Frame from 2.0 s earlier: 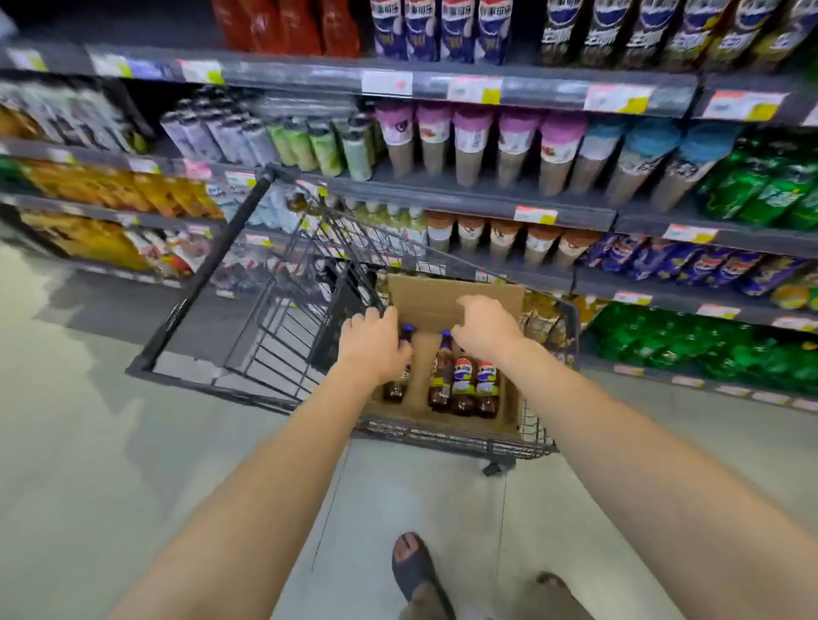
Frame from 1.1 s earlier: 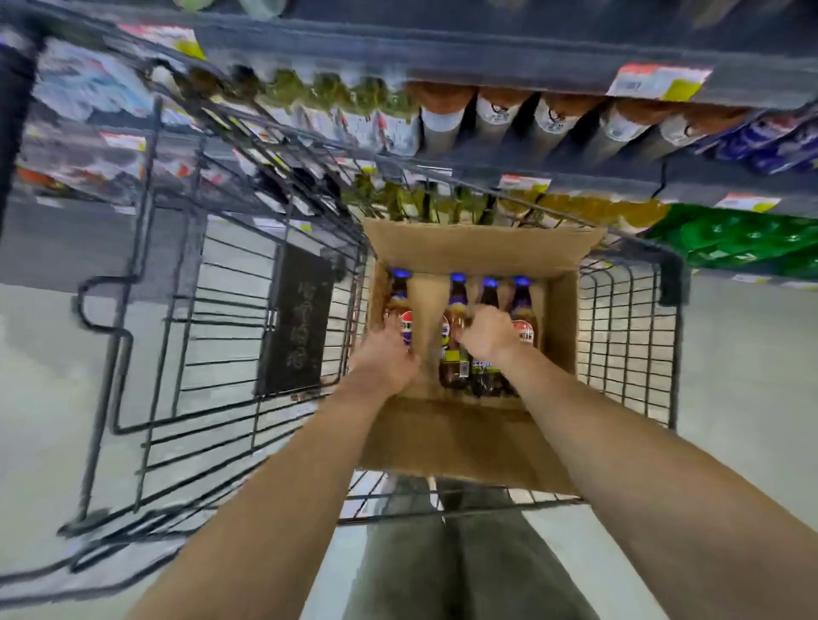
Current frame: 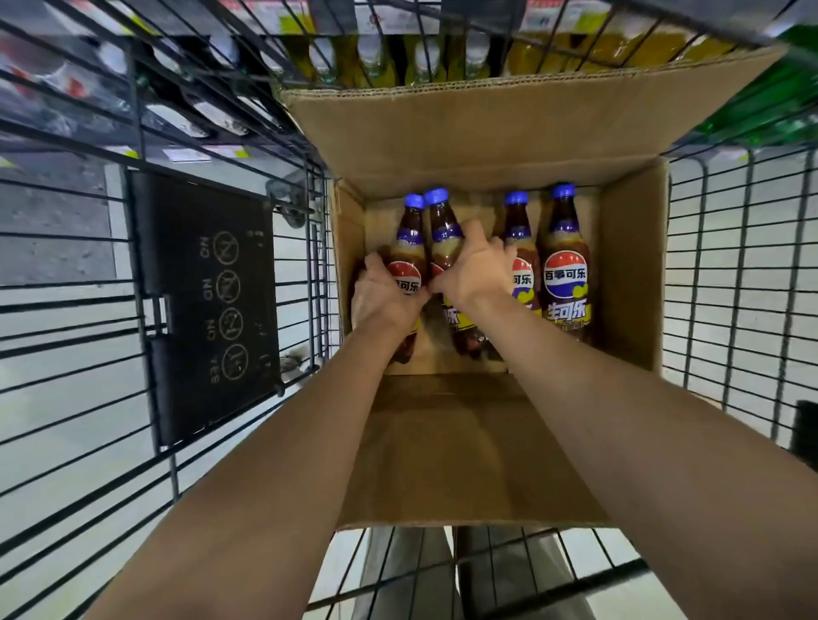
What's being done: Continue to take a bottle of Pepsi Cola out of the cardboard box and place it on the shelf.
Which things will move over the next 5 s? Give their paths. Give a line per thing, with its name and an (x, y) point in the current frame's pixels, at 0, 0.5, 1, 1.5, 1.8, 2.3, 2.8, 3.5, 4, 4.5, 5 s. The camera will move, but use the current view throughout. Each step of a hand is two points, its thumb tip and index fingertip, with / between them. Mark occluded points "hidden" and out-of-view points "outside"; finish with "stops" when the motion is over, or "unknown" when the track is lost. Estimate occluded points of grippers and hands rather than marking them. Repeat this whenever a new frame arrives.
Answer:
Pepsi bottle with blue cap: (406, 277) (401, 259) hidden hidden hidden hidden hidden hidden hidden hidden hidden
Pepsi bottle with blue cap: (454, 274) (490, 249) hidden hidden hidden hidden hidden hidden hidden hidden hidden
left hand: (432, 288)/(383, 262) (444, 288)/(383, 211) unknown
right hand: (436, 281)/(462, 236) (458, 274)/(508, 188) unknown

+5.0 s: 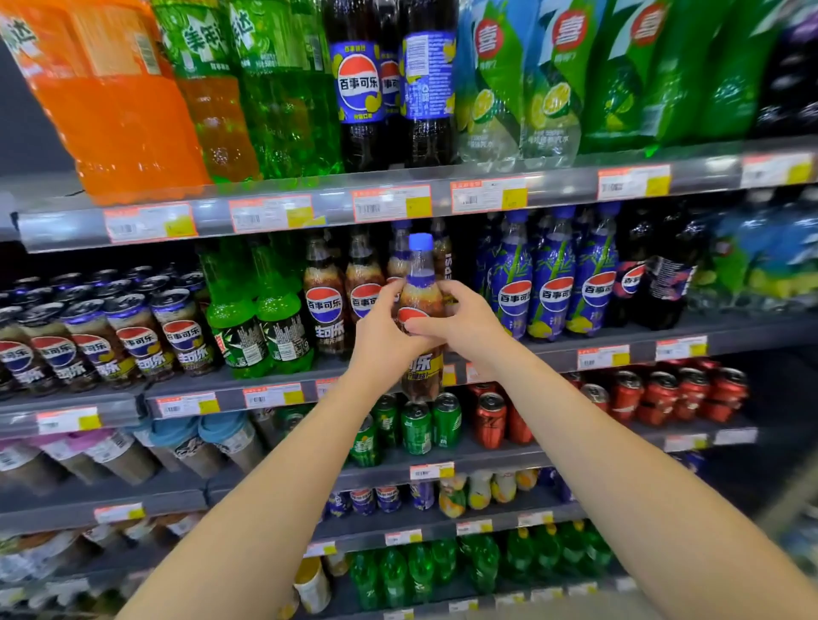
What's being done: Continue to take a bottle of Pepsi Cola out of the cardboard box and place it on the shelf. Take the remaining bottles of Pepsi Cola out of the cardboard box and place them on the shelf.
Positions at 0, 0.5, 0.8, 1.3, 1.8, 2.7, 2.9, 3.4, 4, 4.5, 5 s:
Pepsi bottle with blue cap: (421, 320) (443, 295) (443, 287) (444, 283) stops
left hand: (440, 334)/(406, 281) (410, 331)/(391, 295) (388, 334)/(372, 305) (393, 338)/(382, 311) (395, 345)/(384, 318) (394, 350)/(385, 323) (395, 344)/(384, 316) (355, 350)/(346, 315) (182, 484)/(183, 432) outside outside
right hand: (405, 326)/(421, 291) (434, 289)/(454, 258) (432, 288)/(455, 256) (434, 282)/(459, 250) (431, 283)/(457, 249) (429, 283)/(455, 251) (425, 288)/(456, 253) (403, 320)/(413, 289) (230, 482)/(244, 426) outside outside

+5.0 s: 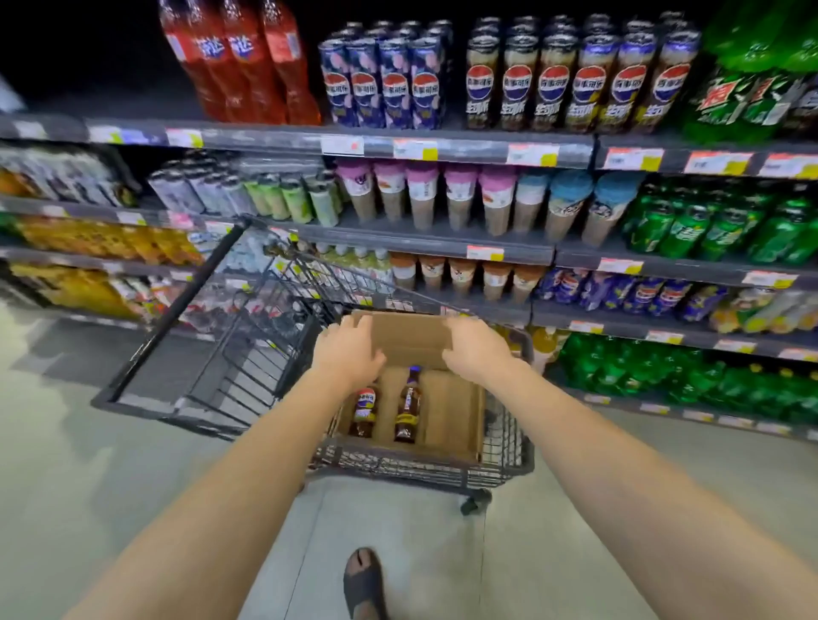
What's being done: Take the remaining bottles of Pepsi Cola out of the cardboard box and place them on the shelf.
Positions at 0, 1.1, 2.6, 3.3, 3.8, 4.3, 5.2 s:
Pepsi bottle with blue cap: (364, 409) (369, 443) (402, 384) (509, 213) (636, 162) (751, 185) (749, 159)
Pepsi bottle with blue cap: (409, 407) (409, 407) (424, 344) (551, 212) outside outside outside
left hand: (383, 349)/(366, 323) (376, 401)/(361, 389) (394, 356)/(379, 329) (494, 210)/(472, 148) (775, 158)/(724, 73) outside outside
right hand: (447, 350)/(445, 324) (413, 390)/(419, 391) (407, 344)/(430, 335) (521, 204)/(592, 172) outside outside outside

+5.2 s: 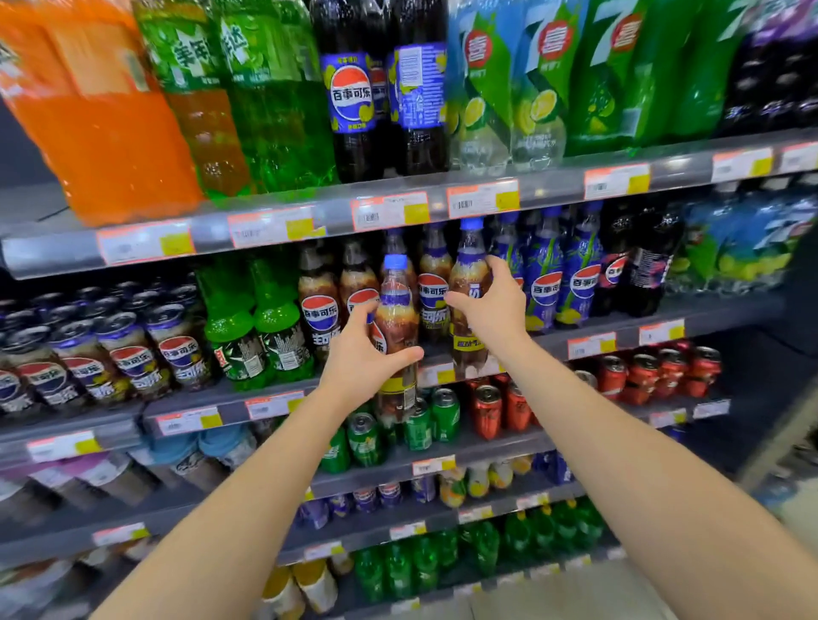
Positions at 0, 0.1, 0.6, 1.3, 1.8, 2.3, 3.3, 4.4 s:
Pepsi bottle with blue cap: (395, 340) (398, 336) (399, 344) (409, 344) (413, 345) (422, 346) (423, 344) (440, 322)
Pepsi bottle with blue cap: (470, 297) (473, 294) (471, 283) (471, 281) (473, 278) (475, 278) (474, 277) (475, 264)
left hand: (423, 350)/(379, 300) (427, 346)/(381, 298) (426, 351)/(378, 305) (437, 356)/(393, 308) (439, 358)/(394, 310) (452, 358)/(403, 312) (449, 358)/(405, 311) (466, 335)/(421, 292)
right hand: (446, 291)/(488, 256) (450, 286)/(490, 251) (452, 278)/(491, 247) (454, 289)/(491, 256) (459, 289)/(494, 259) (466, 321)/(500, 269) (470, 314)/(490, 301) (477, 306)/(470, 294)

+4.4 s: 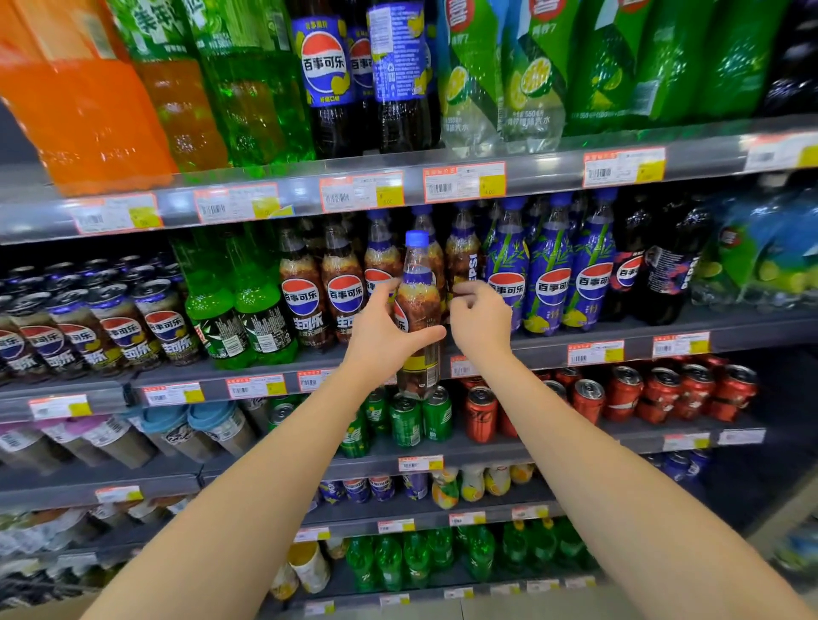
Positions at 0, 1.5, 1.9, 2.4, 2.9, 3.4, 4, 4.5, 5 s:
Pepsi bottle with blue cap: (381, 262) (381, 262) (381, 262) (381, 262) (381, 262) (381, 262) (381, 262) (381, 262) (389, 277)
Pepsi bottle with blue cap: (418, 314) (460, 272) stops
left hand: (443, 330)/(402, 281) (470, 283)/(440, 250) (459, 286)/(442, 246) (461, 291)/(445, 253) (461, 284)/(445, 250) (460, 284)/(440, 253) (465, 281)/(443, 240) (433, 241)/(399, 232) (430, 267)/(400, 238)
right hand: (462, 300)/(458, 287) (458, 302)/(485, 261) (453, 296)/(487, 258) (464, 310)/(488, 274) (473, 307)/(482, 287) (466, 315)/(483, 282) (466, 325)/(478, 313) (466, 271)/(482, 252) (458, 263)/(477, 237)

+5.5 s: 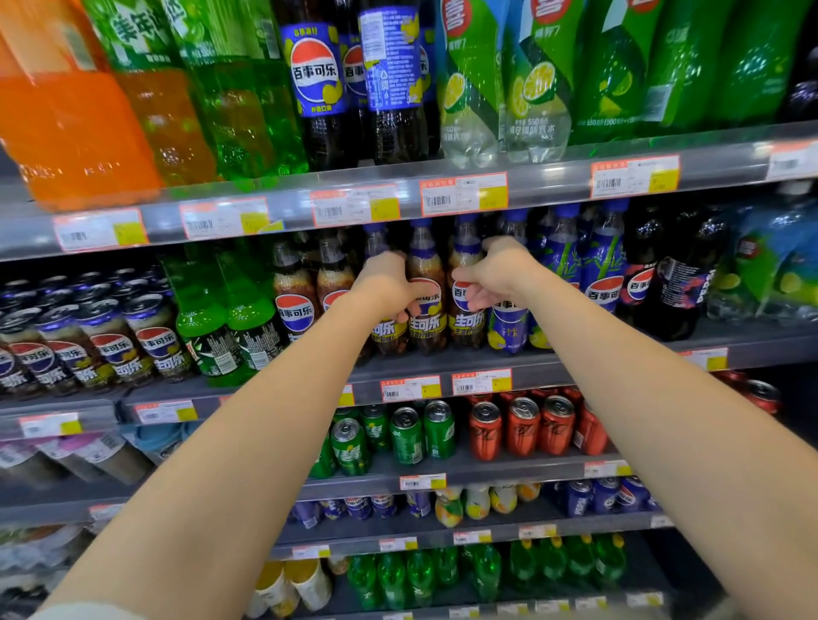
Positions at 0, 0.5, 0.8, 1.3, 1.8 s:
left hand: (434, 288)/(411, 284) (401, 243)/(386, 259) (384, 259)/(358, 253) (389, 278)/(363, 286) (388, 259)/(358, 253)
right hand: (460, 274)/(478, 269) (459, 248)/(473, 242) (412, 271)/(440, 257) (418, 273)/(443, 253) (463, 250)/(485, 247)

